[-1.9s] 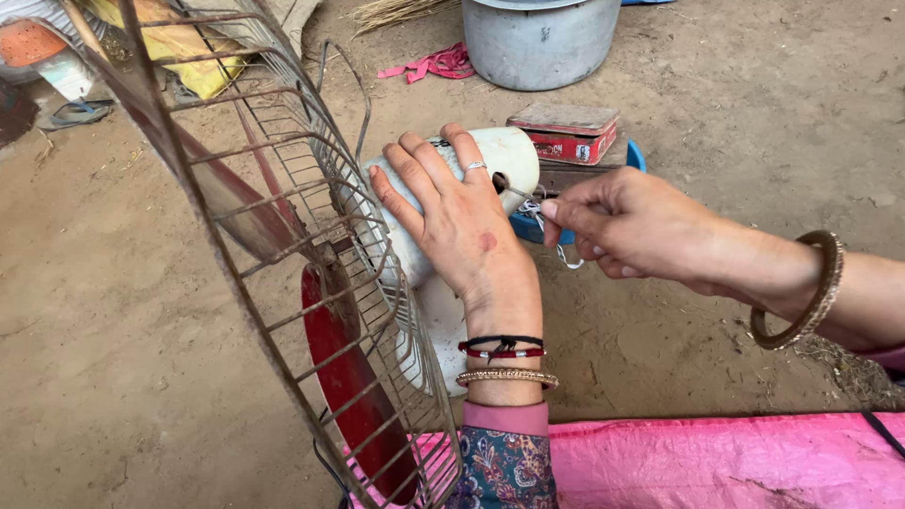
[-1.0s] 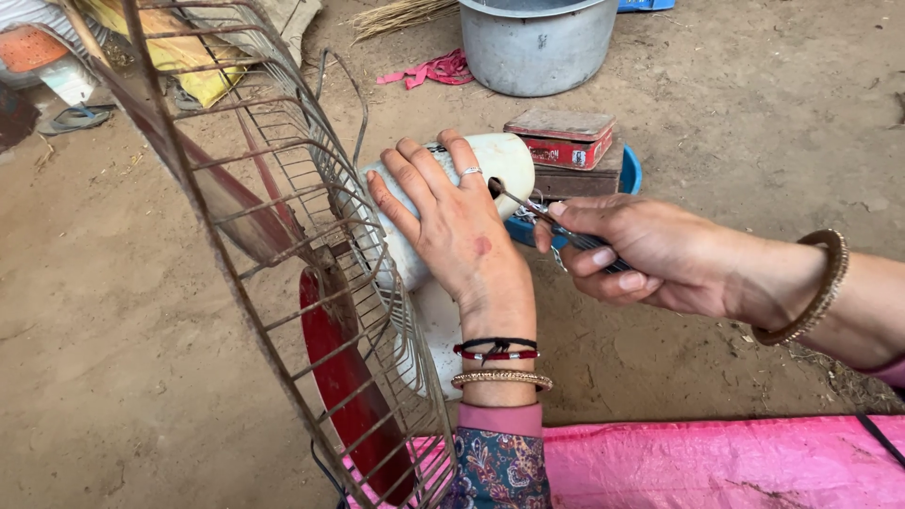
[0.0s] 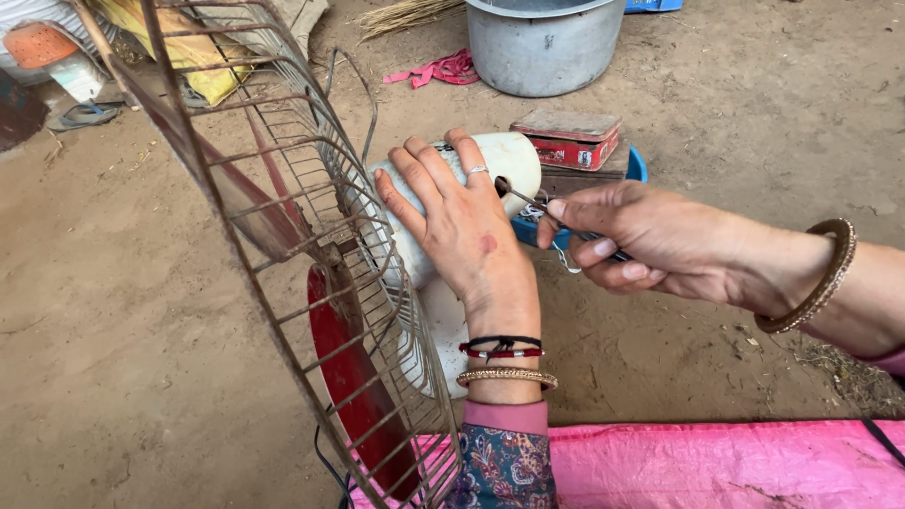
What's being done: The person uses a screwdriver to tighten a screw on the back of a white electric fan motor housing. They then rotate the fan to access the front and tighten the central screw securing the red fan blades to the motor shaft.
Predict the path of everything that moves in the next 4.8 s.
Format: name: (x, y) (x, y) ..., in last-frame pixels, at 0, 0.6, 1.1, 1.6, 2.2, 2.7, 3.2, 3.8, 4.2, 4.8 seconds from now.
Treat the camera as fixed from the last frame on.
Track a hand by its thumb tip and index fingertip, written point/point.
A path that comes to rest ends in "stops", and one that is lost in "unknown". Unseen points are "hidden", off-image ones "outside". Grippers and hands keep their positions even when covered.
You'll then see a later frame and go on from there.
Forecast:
dark-handled screwdriver: (560, 221) (545, 214) (573, 212) (567, 219) (563, 217) (559, 215) (558, 216) (546, 211) (548, 211) (570, 196)
right hand: (552, 207)/(548, 247) (554, 234)/(560, 230) (560, 219)/(572, 210) (549, 228)/(550, 256) (546, 227)/(552, 261) (553, 227)/(551, 259) (549, 223)/(549, 257) (541, 224)/(552, 251) (556, 237)/(571, 225) (553, 211)/(567, 189)

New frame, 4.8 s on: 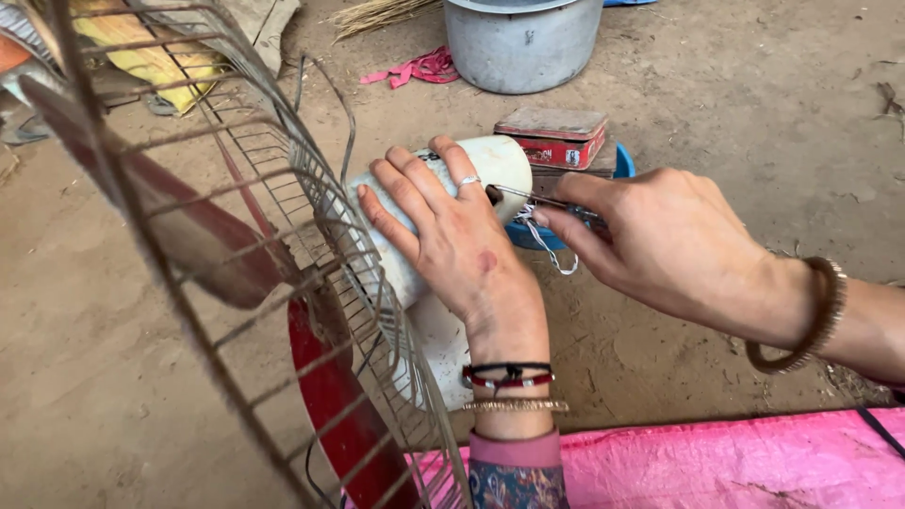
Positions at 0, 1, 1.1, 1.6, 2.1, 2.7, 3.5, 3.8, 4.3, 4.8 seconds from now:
dark-handled screwdriver: (563, 206) (571, 221) (568, 230) (549, 227) (537, 221) (556, 243) (572, 258) (569, 251) (564, 239) (537, 228)
left hand: (469, 212)/(431, 141) (468, 214)/(433, 141) (467, 222)/(430, 141) (469, 216)/(432, 141) (462, 203)/(430, 139) (489, 226)/(428, 141) (457, 195)/(425, 141) (461, 199)/(427, 143) (459, 200)/(426, 143) (459, 193)/(431, 143)
right hand: (546, 224)/(559, 199) (569, 240)/(564, 205) (567, 252)/(552, 207) (552, 245)/(538, 209) (546, 231)/(552, 228) (545, 214)/(534, 267) (559, 245)/(556, 286) (556, 231)/(565, 282) (570, 225)/(574, 266) (542, 236)/(567, 292)

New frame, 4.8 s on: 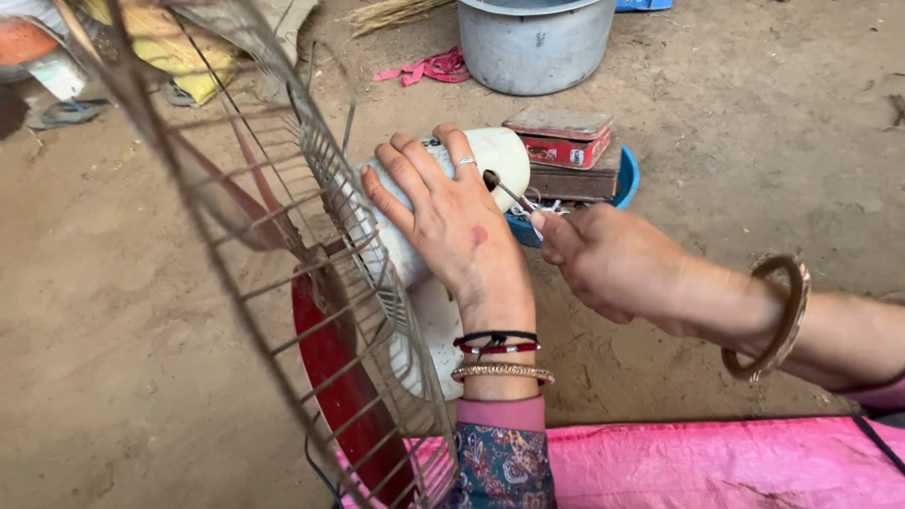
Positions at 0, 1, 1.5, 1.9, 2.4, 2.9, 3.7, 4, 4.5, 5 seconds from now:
dark-handled screwdriver: (534, 212) (568, 225) (549, 221) (552, 218) (552, 219) (553, 218) (546, 214) (544, 215) (549, 211) (543, 198)
right hand: (539, 220)/(561, 274) (553, 212)/(578, 252) (542, 216)/(564, 252) (548, 210)/(570, 251) (550, 211)/(568, 248) (555, 214)/(568, 248) (543, 204)/(568, 244) (539, 209)/(558, 252) (555, 208)/(585, 240) (554, 229)/(578, 214)

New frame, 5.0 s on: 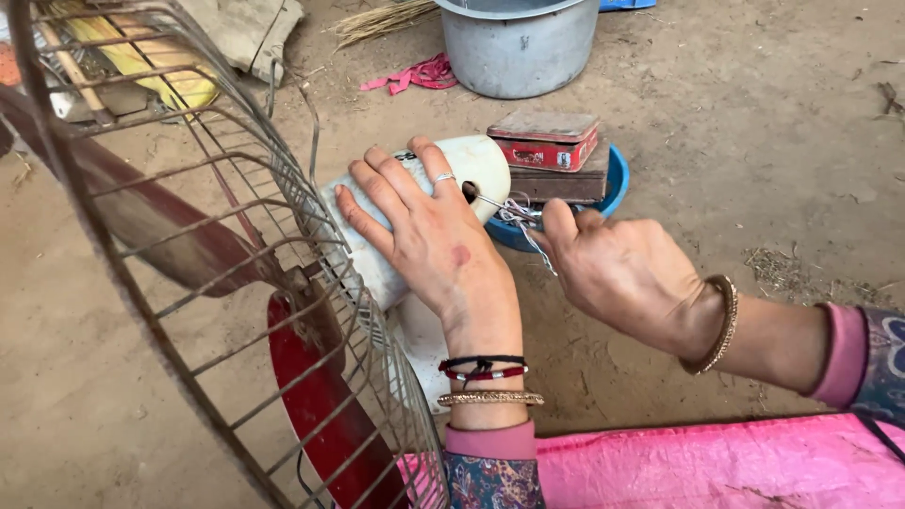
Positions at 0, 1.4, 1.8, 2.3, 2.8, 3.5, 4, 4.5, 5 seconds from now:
dark-handled screwdriver: (532, 215) (527, 226) (534, 204) (525, 225) (525, 227) (533, 225) (545, 222) (567, 216) (560, 226)
left hand: (444, 201)/(407, 138) (442, 203)/(411, 143) (445, 208)/(414, 141) (441, 207)/(413, 144) (440, 198)/(411, 141) (439, 195)/(406, 144) (475, 242)/(415, 141) (472, 246)/(421, 141) (471, 249)/(422, 145)
right hand: (544, 246)/(569, 230) (530, 228)/(561, 273) (532, 208)/(565, 254) (521, 226)/(562, 274) (526, 235)/(558, 274) (536, 249)/(563, 238) (558, 247)/(587, 229) (579, 240)/(607, 222) (562, 243)/(571, 231)

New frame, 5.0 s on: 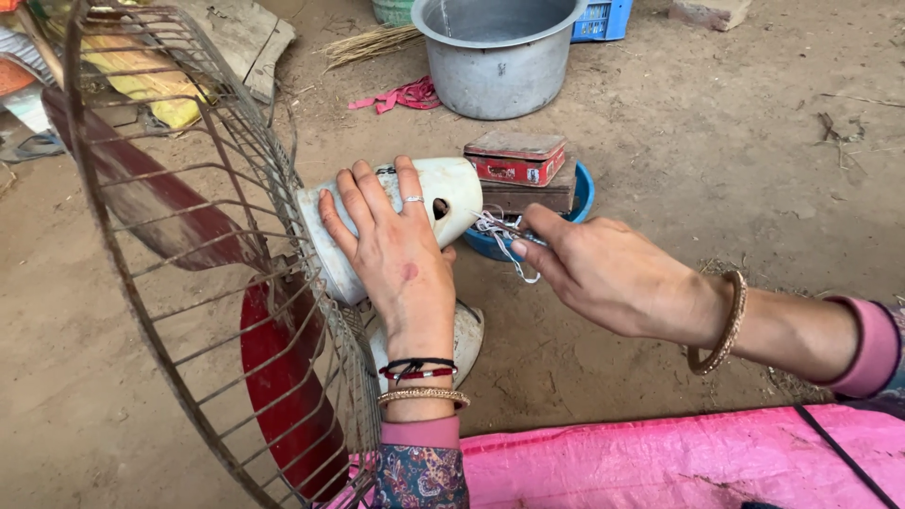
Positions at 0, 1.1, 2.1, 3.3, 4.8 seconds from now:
dark-handled screwdriver: (520, 232) (496, 234) (497, 245) (500, 240) (486, 229)
left hand: (444, 254)/(397, 158) (442, 257)/(398, 160) (441, 251)/(396, 157) (416, 202)/(403, 157) (419, 206)/(401, 158)
right hand: (520, 247)/(531, 237) (495, 247)/(512, 252) (494, 232)/(503, 270) (497, 230)/(503, 266) (485, 238)/(503, 247)

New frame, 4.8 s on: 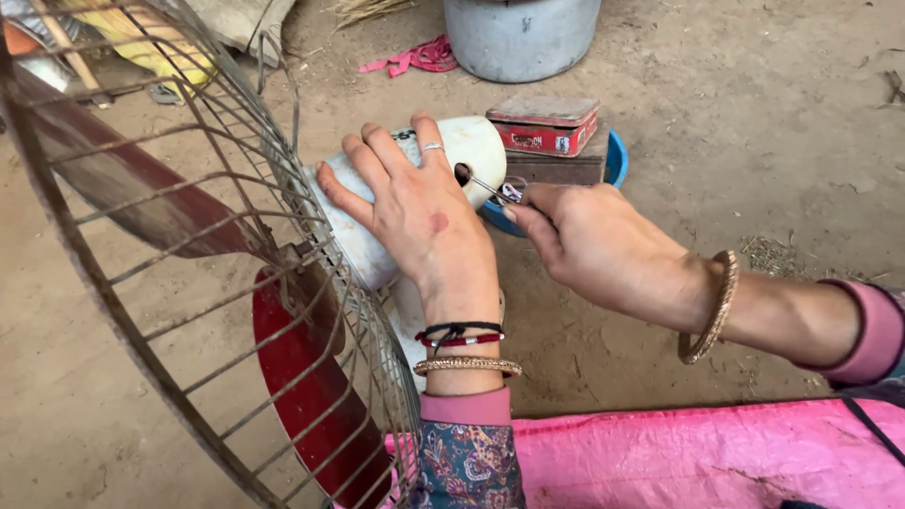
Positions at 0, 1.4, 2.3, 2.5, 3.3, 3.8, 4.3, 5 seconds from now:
white table fan with red blades: (345, 246) (328, 207) (332, 219) (331, 212) (331, 214) (328, 214) (324, 211) (315, 213)
dark-handled screwdriver: (509, 201) (570, 184) (406, 207) (404, 241) (414, 286) (412, 276) (394, 274) (413, 271)
left hand: (435, 176)/(415, 122) (445, 262)/(448, 163) (282, 122)/outside (287, 119)/outside (290, 114)/outside (290, 118)/outside (286, 114)/outside (279, 120)/outside
right hand: (508, 210)/(527, 221) (552, 187)/(557, 181) (409, 234)/(413, 190) (401, 265)/(406, 236) (415, 296)/(434, 298) (432, 295)/(408, 263) (417, 324)/(410, 294) (406, 293)/(417, 317)

